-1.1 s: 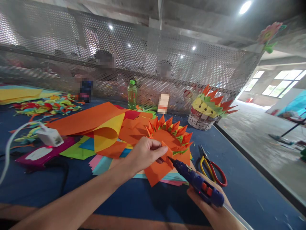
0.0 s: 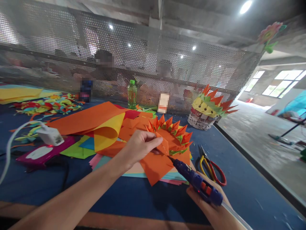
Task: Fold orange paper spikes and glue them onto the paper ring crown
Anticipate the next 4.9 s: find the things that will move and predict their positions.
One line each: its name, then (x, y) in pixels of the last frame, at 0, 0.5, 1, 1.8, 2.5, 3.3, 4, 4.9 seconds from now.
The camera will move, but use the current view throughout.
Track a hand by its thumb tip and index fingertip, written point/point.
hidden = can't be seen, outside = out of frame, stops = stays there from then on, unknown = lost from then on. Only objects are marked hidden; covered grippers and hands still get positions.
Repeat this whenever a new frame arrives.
blue hot glue gun: (198, 182) (200, 183) (198, 182) (198, 182) (237, 168) (244, 166) (255, 174) (255, 174)
folded orange paper spike: (162, 146) (165, 150) (165, 154) (162, 146) (162, 143) (163, 145) (172, 155) (169, 146)
left hand: (165, 140)/(163, 148) (167, 145)/(163, 155) (168, 149)/(158, 160) (165, 141)/(162, 151) (164, 137)/(163, 144) (164, 139)/(163, 144) (173, 161)/(166, 170) (166, 152)/(161, 160)
right hand: (190, 185)/(192, 188) (190, 185)/(192, 189) (189, 186)/(193, 190) (190, 185)/(193, 189) (232, 178)/(239, 170) (253, 170)/(252, 167) (169, 168)/(165, 152) (170, 156)/(166, 141)

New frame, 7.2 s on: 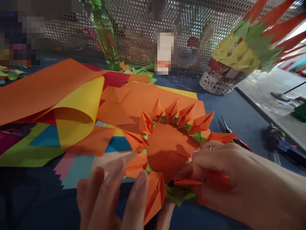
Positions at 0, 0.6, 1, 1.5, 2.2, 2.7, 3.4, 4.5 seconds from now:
folded orange paper spike: (187, 183) (187, 188) (184, 199) (183, 202) (185, 216) hidden hidden hidden
orange and green paper ring crown: (173, 153) (174, 155) (177, 159) (177, 154) (182, 156) (190, 149) (218, 156) (209, 147)
left hand: (172, 192)/(151, 170) (161, 190)/(148, 174) (164, 187)/(171, 166) (163, 188)/(174, 162) (162, 197)/(179, 193) (174, 185)/(178, 190) unknown
right hand: (202, 185)/(200, 188) (204, 193)/(200, 197) (208, 199)/(204, 206) (204, 206)/(196, 209) (200, 225)/(193, 212) unknown

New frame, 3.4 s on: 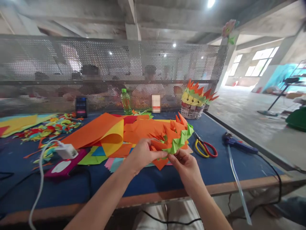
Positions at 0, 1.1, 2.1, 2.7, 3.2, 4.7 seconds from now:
orange and green paper ring crown: (172, 136) (172, 136) (174, 138) (173, 137) (169, 137) (161, 146)
left hand: (172, 154)/(171, 151) (166, 151)/(166, 151) (164, 153)/(164, 151) (159, 147)/(156, 133) (161, 144)/(160, 142) (144, 164)/(155, 160)
right hand: (167, 157)/(170, 160) (166, 153)/(164, 149) (164, 157)/(165, 154) (172, 149)/(173, 149) (171, 145)/(171, 145) (166, 192)/(161, 181)

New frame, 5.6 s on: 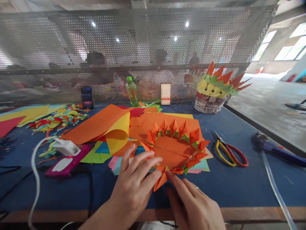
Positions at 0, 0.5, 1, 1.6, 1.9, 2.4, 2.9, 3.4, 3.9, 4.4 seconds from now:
left hand: (152, 173)/(162, 176) (150, 172)/(162, 175) (153, 171)/(165, 172) (157, 173)/(167, 174) (155, 172)/(166, 176) (163, 168)/(163, 173) (162, 164)/(160, 169) (166, 168)/(162, 163) (167, 163)/(164, 157) (167, 164)/(162, 158)
right hand: (175, 191)/(168, 175) (172, 188)/(167, 175) (171, 187)/(166, 177) (175, 185)/(166, 174) (173, 187)/(165, 177) (186, 197)/(178, 183) (183, 185)/(178, 178) (180, 179)/(176, 175) (184, 186)/(178, 179) (184, 185)/(178, 179)

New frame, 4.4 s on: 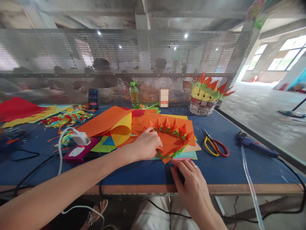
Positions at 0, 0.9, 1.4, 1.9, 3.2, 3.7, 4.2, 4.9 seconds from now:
left hand: (162, 153)/(158, 149) (146, 125)/(145, 114) (149, 131)/(147, 128) unknown
right hand: (176, 168)/(171, 163) (207, 135)/(206, 131) (173, 126)/(175, 124) (173, 127)/(176, 122) unknown

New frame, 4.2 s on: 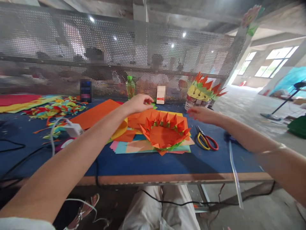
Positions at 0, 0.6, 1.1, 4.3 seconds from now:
orange and green paper ring crown: (165, 132) (166, 131) (168, 129) (208, 119)
left hand: (154, 107)/(153, 103) (154, 131)/(155, 128) (156, 124)/(157, 122) (200, 118)/(198, 119)
right hand: (185, 116)/(187, 114) (179, 138)/(178, 136) (179, 127)/(177, 127) (214, 112)/(215, 113)

